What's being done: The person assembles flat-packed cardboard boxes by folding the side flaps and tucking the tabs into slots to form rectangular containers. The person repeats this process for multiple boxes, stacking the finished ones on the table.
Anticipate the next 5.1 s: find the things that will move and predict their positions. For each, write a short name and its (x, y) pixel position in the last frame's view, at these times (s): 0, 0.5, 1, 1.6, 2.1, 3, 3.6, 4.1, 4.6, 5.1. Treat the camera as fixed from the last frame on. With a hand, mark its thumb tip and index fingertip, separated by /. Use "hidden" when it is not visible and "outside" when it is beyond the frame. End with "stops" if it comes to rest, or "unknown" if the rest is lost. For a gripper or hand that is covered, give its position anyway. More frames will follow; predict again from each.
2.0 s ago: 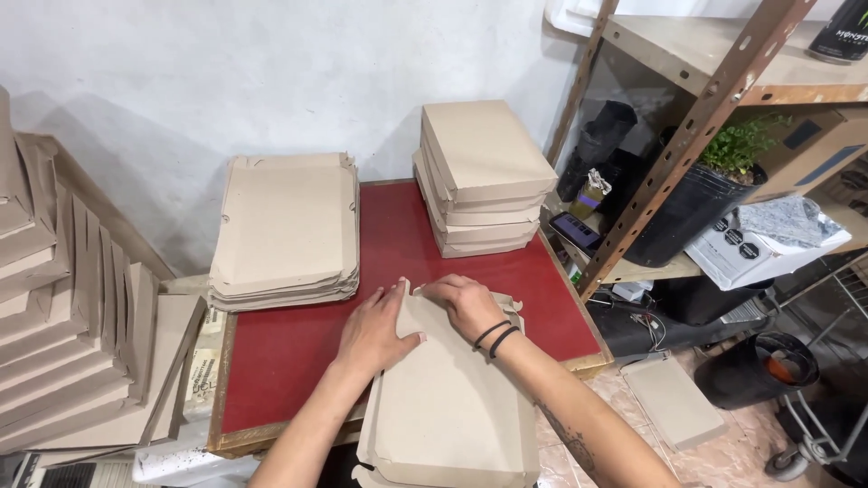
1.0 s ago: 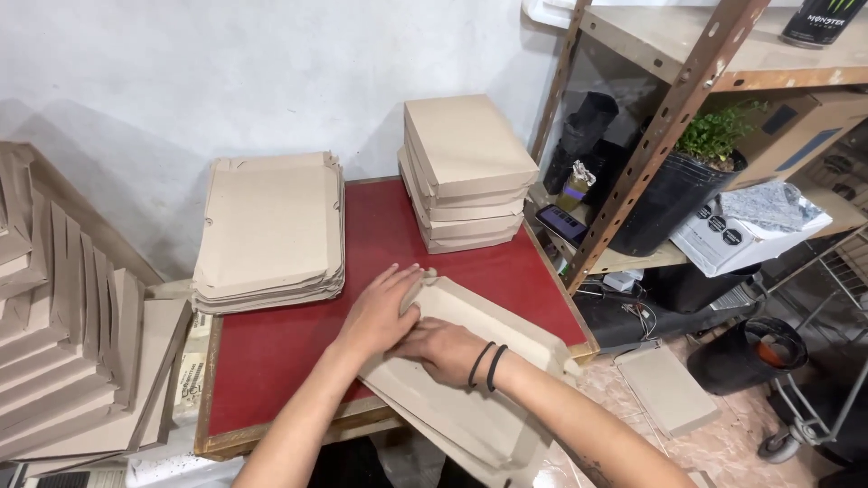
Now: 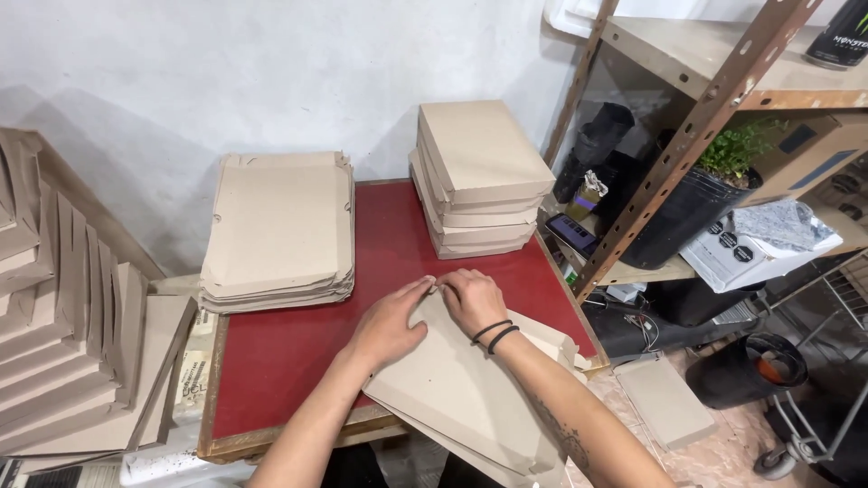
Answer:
unfolded cardboard box blanks: (468, 380) (471, 379) (466, 386) (464, 386) (462, 386) (466, 387) (465, 387) (463, 374) (458, 371) (451, 367)
left hand: (424, 326)/(430, 282) (427, 329)/(433, 282) (420, 290)/(425, 288) (420, 293)/(423, 293) (416, 295)/(419, 297) (410, 303)/(416, 286) (422, 332)/(412, 305) (430, 351)/(412, 320) (430, 348)/(424, 310) (416, 453)/(418, 383)
right hand: (443, 287)/(439, 284) (446, 285)/(445, 283) (435, 294)/(435, 291) (433, 293)/(430, 292) (434, 296)/(433, 293) (443, 305)/(444, 299) (441, 315)/(432, 303) (427, 314)/(436, 279) (426, 318)/(435, 281) (424, 311)/(443, 273)

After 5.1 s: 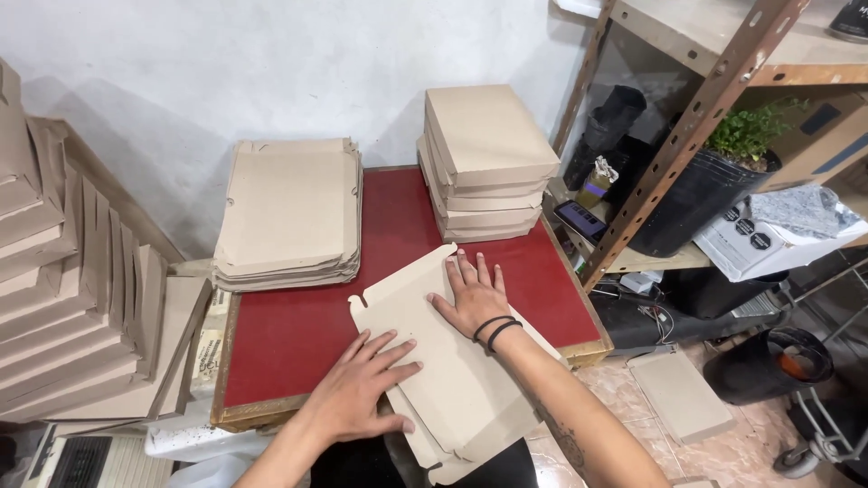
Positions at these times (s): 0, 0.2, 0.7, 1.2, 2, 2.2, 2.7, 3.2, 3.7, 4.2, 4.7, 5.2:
unfolded cardboard box blanks: (454, 350) (452, 350) (453, 352) (457, 353) (357, 290) (351, 264) (299, 238) (286, 208) stops
left hand: (417, 431)/(421, 365) (407, 440)/(415, 369) (402, 413)/(411, 362) (402, 382)/(431, 381) (288, 328)/(292, 309) (246, 331)/(264, 301) (229, 308)/(210, 281) (231, 256)/(216, 242) (236, 254)/(215, 244) (243, 262)/(219, 250) (242, 256)/(220, 243) (252, 246)/(216, 221)
right hand: (429, 295)/(449, 259) (429, 292)/(452, 257) (443, 294)/(472, 265) (472, 292)/(478, 263) (426, 299)/(415, 279) (416, 282)/(408, 261) (370, 275)/(370, 249) (345, 246)/(355, 229) (349, 249)/(354, 227) (354, 249)/(357, 227) (350, 249)/(357, 230) (373, 260)/(367, 251)

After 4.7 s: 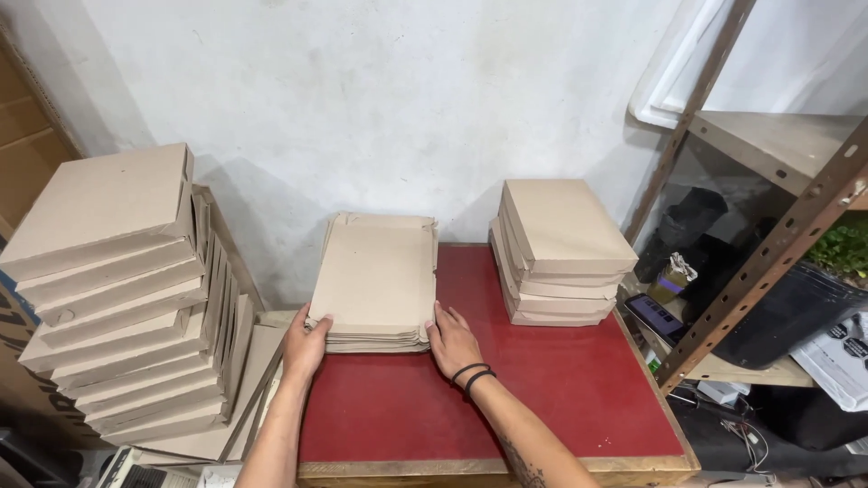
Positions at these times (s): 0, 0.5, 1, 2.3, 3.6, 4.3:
unfolded cardboard box blanks: (377, 275) (421, 306) stops
cardboard box lid: (566, 225) (566, 225) (566, 225) (477, 312) (482, 303) (490, 302)
left hand: (334, 318)/(315, 303) (347, 311)/(320, 285) (545, 297)/(548, 253) (480, 391)/(458, 355) (478, 377)/(467, 320) (481, 375)/(477, 321)
right hand: (429, 322)/(435, 304) (451, 337)/(445, 326) (598, 358)/(586, 360) (549, 386)/(542, 372) (486, 366)/(490, 315) (496, 363)/(498, 321)

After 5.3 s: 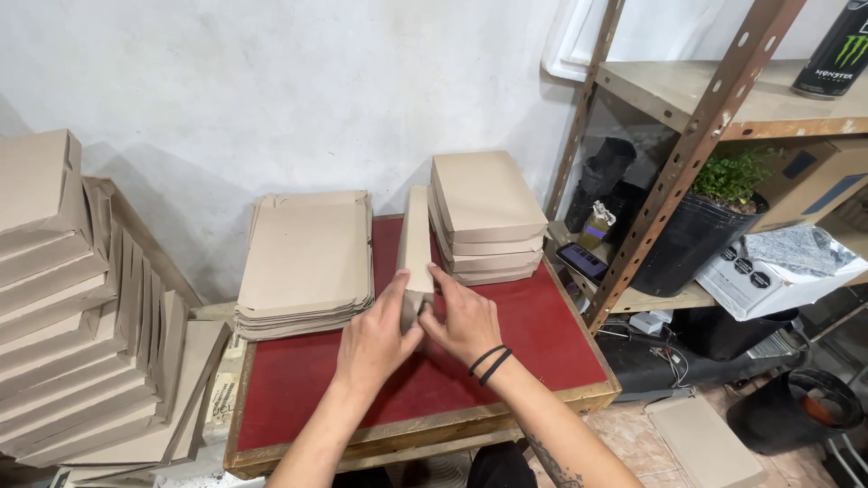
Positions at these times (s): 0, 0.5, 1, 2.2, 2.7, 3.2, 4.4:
cardboard box lid: (414, 255) (408, 254) (348, 260) (261, 275) stops
cardboard box base tray: hidden (431, 264) (448, 278) (455, 351) (462, 392) (436, 425) (426, 397)
left hand: (413, 324)/(408, 273) (407, 318)/(399, 271) (328, 305)/(291, 268) (440, 423)/(435, 405) (407, 351)/(403, 321) (440, 338)/(461, 324) (436, 340)/(436, 334)
right hand: (431, 311)/(431, 267) (418, 310)/(426, 264) (489, 317)/(497, 281) (536, 316)/(525, 322) (494, 347)/(490, 334) (472, 336)/(464, 318) (497, 331)/(498, 332)

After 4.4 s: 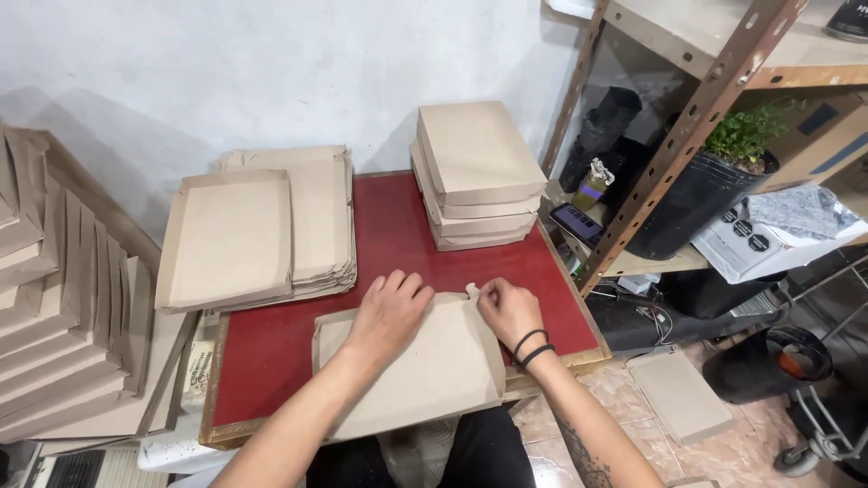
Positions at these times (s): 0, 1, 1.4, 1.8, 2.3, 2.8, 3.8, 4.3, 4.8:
cardboard box base tray: (411, 363) (439, 387) (437, 394) (437, 393) (435, 389) (407, 366) stops
left hand: (421, 306)/(420, 300) (432, 326)/(439, 318) (437, 295)/(440, 293) (435, 297)/(437, 296) (431, 296)/(433, 297) (428, 339)/(426, 320) (450, 297)/(455, 296) (459, 305)/(455, 303) (461, 300)/(451, 298)
right hand: (485, 296)/(485, 296) (466, 289)/(459, 279) (460, 290)/(456, 285) (462, 288)/(461, 286) (465, 287)/(466, 285) (501, 312)/(510, 319) (474, 295)/(469, 292) stops

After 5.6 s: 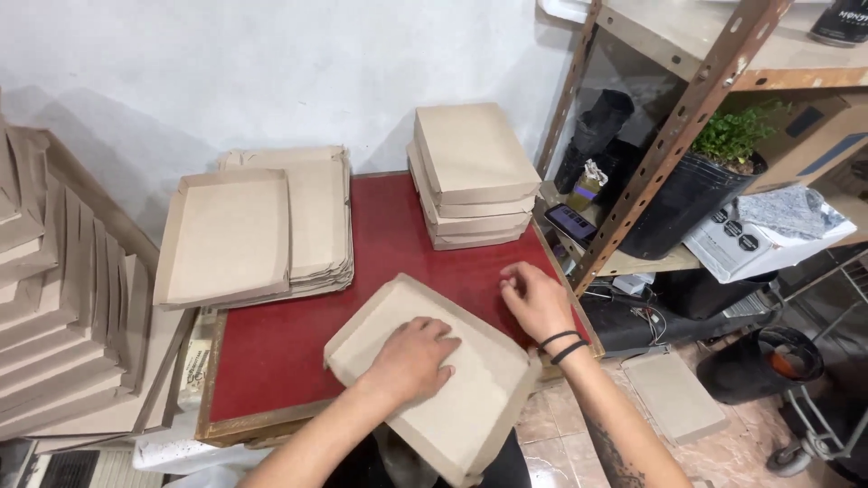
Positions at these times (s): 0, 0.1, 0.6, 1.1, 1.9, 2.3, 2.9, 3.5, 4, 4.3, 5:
cardboard box lid: (225, 237) (225, 237) (225, 237) (225, 237) (225, 237) (225, 237) (225, 237) (225, 237) (225, 237) (225, 237) (392, 311)
cardboard box base tray: (433, 377) (447, 384) (442, 386) (440, 386) (443, 387) (444, 372) (448, 357) (448, 337) (447, 344) (449, 342) (476, 365)
left hand: (451, 369)/(456, 343) (463, 387)/(484, 367) (442, 297)/(446, 283) (444, 289)/(445, 286) (440, 320)/(429, 288) (432, 311)/(428, 293) (437, 325)/(426, 286) (454, 384)/(446, 334) (454, 419)/(449, 346) (361, 315)/(353, 284) (410, 392)/(423, 383)
right hand: (504, 287)/(504, 277) (481, 284)/(481, 275) (472, 288)/(466, 277) (467, 284)/(465, 281) (472, 296)/(472, 292) (458, 319)/(459, 291) (449, 311)/(455, 282) (447, 297)/(459, 263) (439, 304)/(449, 270) (443, 304)/(451, 270) (476, 251)/(470, 245)

